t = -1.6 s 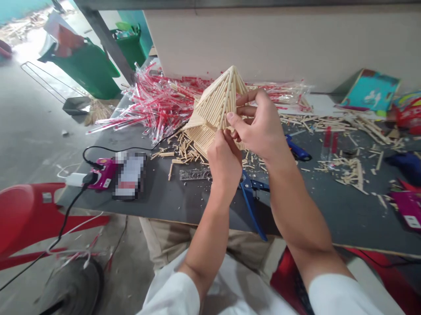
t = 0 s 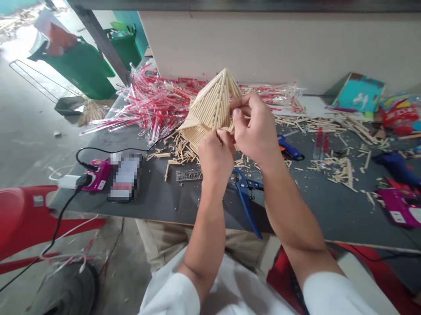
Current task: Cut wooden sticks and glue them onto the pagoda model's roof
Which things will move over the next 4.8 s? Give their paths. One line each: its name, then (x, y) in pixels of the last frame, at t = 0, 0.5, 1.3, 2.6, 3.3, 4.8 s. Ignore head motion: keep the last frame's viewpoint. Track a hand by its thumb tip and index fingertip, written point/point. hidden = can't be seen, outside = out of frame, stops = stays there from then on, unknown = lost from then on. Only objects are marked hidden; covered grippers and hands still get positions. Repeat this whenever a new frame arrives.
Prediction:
blue-handled cutters: (244, 191) (244, 191) (244, 191) (244, 191) (244, 192) (232, 189)
short wooden stick: (228, 129) (235, 140) (231, 148) (224, 174) (227, 174) (224, 174)
right hand: (229, 105)/(229, 107) (239, 136)/(240, 137) (230, 149)/(233, 150) (224, 171)/(226, 174) (247, 183)/(248, 176) (235, 203)/(228, 191)

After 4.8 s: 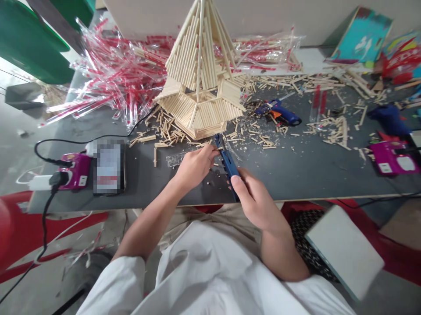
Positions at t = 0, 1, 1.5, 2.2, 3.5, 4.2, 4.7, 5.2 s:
blue-handled cutters: (228, 164) (227, 164) (226, 165) (225, 168) (223, 164) (223, 161) (224, 161) (221, 157)
left hand: (211, 154)/(213, 159) (209, 155)/(213, 157) (209, 154)/(212, 156) (211, 158)/(214, 159) (202, 158)/(208, 158) (210, 151)/(211, 158) stops
right hand: (233, 177)/(224, 167) (225, 180)/(223, 164) (224, 181)/(222, 167) (221, 184)/(220, 182) (220, 180)/(219, 170) (223, 169)/(225, 178) (219, 178)/(223, 178) (223, 165)/(225, 179)

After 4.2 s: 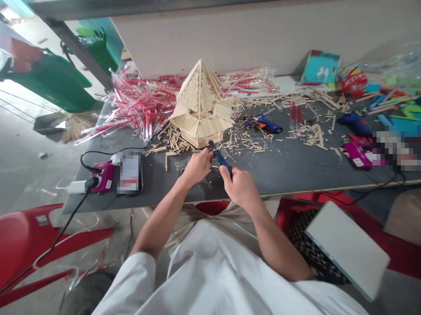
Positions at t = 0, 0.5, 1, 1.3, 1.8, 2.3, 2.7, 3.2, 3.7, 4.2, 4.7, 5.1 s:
blue-handled cutters: (222, 160) (223, 161) (218, 157) (223, 165) (235, 170) (244, 169) (284, 152) (279, 152) (280, 151) (296, 152) stops
blue hot glue gun: (264, 124) (264, 124) (264, 124) (264, 124) (264, 124) (264, 124) (264, 124) (264, 124) (264, 124) (261, 121) (266, 106) (279, 56)
short wooden stick: (212, 151) (213, 151) hidden hidden hidden (217, 164) (205, 152) hidden hidden (206, 147) (207, 137) (221, 141)
left hand: (212, 154)/(212, 161) (213, 153)/(212, 160) (211, 154)/(213, 160) (214, 166)/(213, 168) (222, 176)/(220, 176) (212, 167)/(211, 169) (207, 162)/(206, 157) (245, 148)/(240, 145) (237, 150)/(238, 150) (204, 151)/(209, 148) (207, 141)/(209, 137) (219, 142)/(219, 142)
right hand: (222, 166)/(225, 176) (219, 175)/(223, 176) (222, 164)/(225, 177) (228, 169)/(233, 187) (239, 172)/(249, 192) (249, 175)/(255, 187) (280, 160)/(296, 163) (279, 161)/(299, 161) (280, 160)/(304, 157) (262, 127)/(271, 120) (266, 108)/(278, 102) (263, 78)/(277, 67)

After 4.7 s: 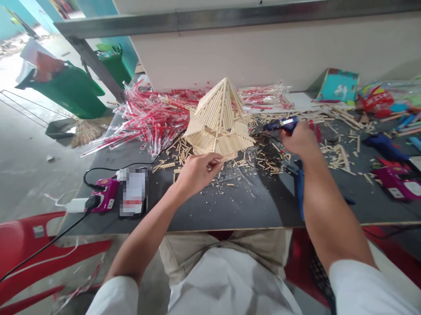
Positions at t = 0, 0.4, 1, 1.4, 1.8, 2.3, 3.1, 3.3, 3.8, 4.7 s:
blue hot glue gun: (284, 125) (310, 76) (287, 82) (278, 87) (277, 88) (277, 87) (277, 86) stops
short wooden stick: (222, 159) (239, 166) (201, 119) (201, 122) (200, 123) (195, 121) (195, 123) (195, 123) (197, 124) (200, 124)
left hand: (222, 164)/(224, 159) (237, 167)/(236, 166) (198, 124)/(203, 117) (198, 127)/(201, 121) (197, 128)/(199, 122) (195, 125)/(195, 120) (191, 126)/(195, 122) (191, 125)/(195, 124) (194, 126)/(195, 125) (194, 127)/(200, 126)
right hand: (285, 127)/(297, 121) (287, 99)/(304, 88) (277, 103)/(283, 85) (278, 102)/(274, 85) (278, 104)/(272, 87) (278, 105)/(273, 85) (276, 104)/(274, 80) (277, 103)/(275, 79) stops

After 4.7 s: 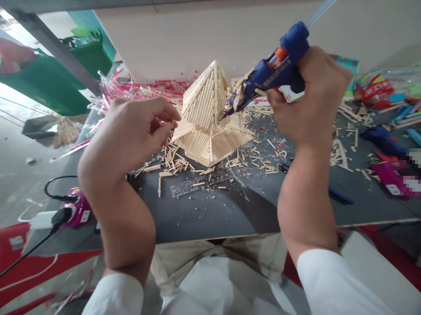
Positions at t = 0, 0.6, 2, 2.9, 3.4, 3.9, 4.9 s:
blue hot glue gun: (275, 70) (272, 71) (275, 126) (289, 140) hidden hidden hidden
short wooden stick: (178, 122) (180, 121) (193, 136) (197, 132) (203, 131) (207, 127) (208, 130)
left hand: (169, 126)/(178, 125) (171, 127)/(181, 124) (189, 140)/(192, 139) (202, 138)/(190, 128) (202, 132)/(194, 126) (194, 130)/(193, 130) (194, 135)/(196, 134)
right hand: (268, 92)/(273, 63) (268, 92)/(270, 64) (265, 87)/(266, 88) (206, 134)/(200, 138) (214, 132)/(208, 131) (225, 126)/(219, 127) (221, 128)/(219, 124)

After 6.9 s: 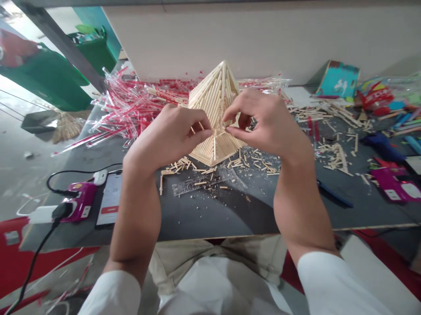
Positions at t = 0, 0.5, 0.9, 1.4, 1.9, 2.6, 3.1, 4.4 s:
short wooden stick: (218, 129) (218, 128) (217, 128) (218, 128) (223, 129) (235, 129) (234, 129) (227, 129)
left hand: (210, 132)/(210, 136) (209, 129)/(209, 133) (208, 127)/(208, 131) (211, 128)/(208, 133) (212, 130)/(210, 136) (226, 130)/(216, 134) (225, 130)/(217, 133) (178, 121)/(168, 127)
right hand: (228, 130)/(224, 125) (227, 130)/(223, 126) (228, 129)/(223, 126) (225, 129)/(222, 126) (235, 126)/(229, 124) (243, 129)/(244, 129) (245, 132)/(242, 133) (251, 118)/(254, 121)

